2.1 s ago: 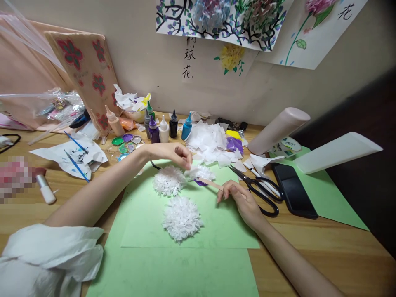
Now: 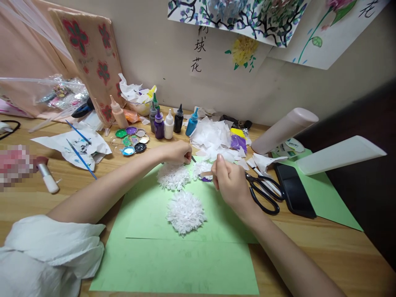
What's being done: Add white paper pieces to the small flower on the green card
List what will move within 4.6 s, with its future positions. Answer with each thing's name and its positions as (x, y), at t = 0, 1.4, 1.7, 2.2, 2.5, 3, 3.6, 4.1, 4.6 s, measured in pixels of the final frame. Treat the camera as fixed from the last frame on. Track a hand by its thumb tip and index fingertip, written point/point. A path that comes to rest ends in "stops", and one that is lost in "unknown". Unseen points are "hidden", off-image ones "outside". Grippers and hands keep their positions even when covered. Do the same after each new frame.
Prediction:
wooden craft stick: (207, 174) (209, 177) (204, 177) (206, 175) (216, 171) (259, 151) (263, 156) (235, 186) (224, 185)
small white paper piece: hidden hidden hidden hidden hidden hidden (207, 150) (210, 181) (208, 176)
left hand: (188, 162)/(189, 163) (189, 163)/(189, 162) (189, 163)/(189, 162) (188, 163)/(188, 162) (189, 162)/(188, 163) (201, 145)/(204, 144) (212, 145)/(206, 147) (211, 177)/(207, 178) (211, 170)/(205, 169)
right hand: (216, 156)/(217, 179) (217, 161)/(223, 186) (206, 168)/(214, 188) (209, 159)/(213, 182) (224, 152)/(227, 181) (293, 128)/(285, 165) (294, 137)/(284, 172) (260, 178)/(258, 205) (238, 182)/(238, 203)

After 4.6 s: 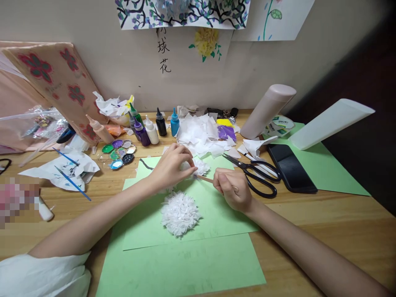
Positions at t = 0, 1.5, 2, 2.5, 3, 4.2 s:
wooden craft stick: (208, 180) (203, 179) (197, 174) (211, 165) (220, 172) (214, 176)
left hand: (197, 167)/(193, 167) (178, 162)/(179, 164) (178, 163)/(180, 163) (177, 160)/(178, 162) (191, 141)/(190, 133) (197, 174)/(195, 176)
right hand: (220, 175)/(225, 195) (212, 170)/(223, 191) (204, 164)/(211, 184) (225, 142)/(230, 171) (248, 156)/(242, 178) (235, 166)/(229, 189)

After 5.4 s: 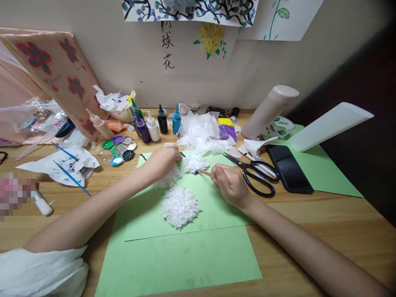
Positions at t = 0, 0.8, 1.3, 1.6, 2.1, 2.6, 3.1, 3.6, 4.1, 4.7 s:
wooden craft stick: (206, 173) (217, 176) (209, 177) (203, 168) (223, 160) (216, 174) (228, 168) (223, 179) (220, 177) (218, 171)
left hand: (175, 158)/(177, 164) (173, 161)/(175, 170) (174, 162)/(174, 171) (174, 162)/(176, 170) (176, 159)/(174, 168) (193, 138)/(190, 133) (213, 166)/(205, 166) (206, 168)/(205, 169) (207, 164)/(203, 165) (173, 156)/(174, 158)
right hand: (216, 168)/(219, 187) (240, 164)/(237, 188) (221, 177)/(223, 193) (211, 156)/(216, 177) (250, 137)/(248, 161) (241, 151)/(240, 173) (259, 154)/(253, 175) (247, 173)/(243, 195) (242, 173)/(237, 193) (240, 167)/(234, 186)

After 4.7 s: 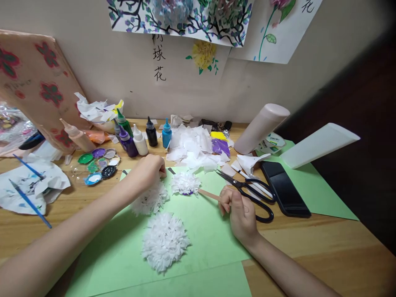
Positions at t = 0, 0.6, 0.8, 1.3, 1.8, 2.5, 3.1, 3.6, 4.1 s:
wooden craft stick: (210, 195) (210, 191) (210, 193) (216, 200) (215, 200) (209, 201) (209, 201) (209, 204) (211, 198)
small white paper piece: hidden hidden hidden hidden hidden (197, 217) (190, 205) (193, 218) (200, 209)
left hand: (161, 174)/(162, 176) (161, 175)/(163, 177) (160, 175)/(162, 176) (173, 169)/(176, 167) (172, 161)/(173, 165) (197, 224)/(198, 220) (189, 206)/(188, 204) (194, 220)/(190, 219) (198, 214)/(199, 211)
right hand: (235, 192)/(229, 214) (232, 183)/(229, 205) (231, 187)/(228, 208) (247, 195)/(239, 219) (247, 194)/(239, 219) (231, 201)/(226, 222) (231, 198)/(225, 220) (234, 203)/(229, 225) (235, 198)/(227, 219)

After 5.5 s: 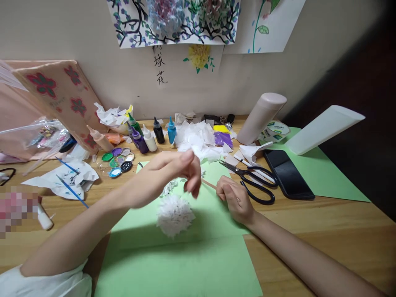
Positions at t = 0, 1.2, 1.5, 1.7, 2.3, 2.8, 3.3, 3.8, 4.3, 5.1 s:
small white paper piece: (165, 155) (165, 155) (165, 155) (165, 155) (165, 155) (193, 196) (192, 180) hidden hidden hidden
right hand: (224, 184)/(225, 201) (222, 176)/(223, 194) (223, 181)/(226, 200) (231, 183)/(230, 202) (236, 184)/(233, 204) (225, 180)/(224, 200) (229, 179)/(224, 198) (222, 189)/(222, 206) (215, 185)/(218, 201) (221, 192)/(221, 210)

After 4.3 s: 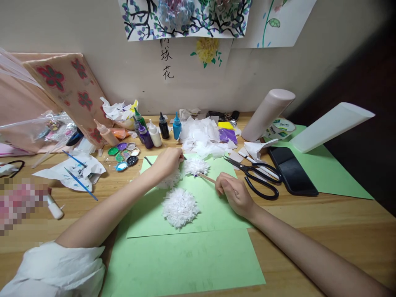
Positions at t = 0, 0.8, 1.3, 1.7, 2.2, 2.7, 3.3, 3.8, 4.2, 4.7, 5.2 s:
wooden craft stick: (209, 178) (209, 182) (208, 180) (215, 178) (220, 170) (219, 169) (223, 176) (216, 188) (216, 182) (217, 178) (220, 181)
small white paper piece: hidden hidden hidden hidden hidden (178, 152) (203, 187) hidden hidden hidden hidden
left hand: (180, 158)/(181, 162) (181, 160)/(182, 162) (182, 160)/(182, 162) (182, 159)/(182, 157) (186, 151)/(183, 149) (176, 147)/(168, 151) (204, 181)/(200, 180) (200, 175)/(197, 174) (188, 162)/(187, 163) (177, 165)/(178, 168) (180, 163)/(179, 165)
right hand: (222, 179)/(224, 195) (227, 186)/(227, 203) (219, 185)/(220, 199) (240, 174)/(234, 194) (246, 157)/(240, 178) (245, 157)/(238, 177) (253, 167)/(243, 190) (236, 190)/(232, 208) (234, 186)/(231, 204) (236, 177)/(232, 197) (242, 180)/(238, 201)

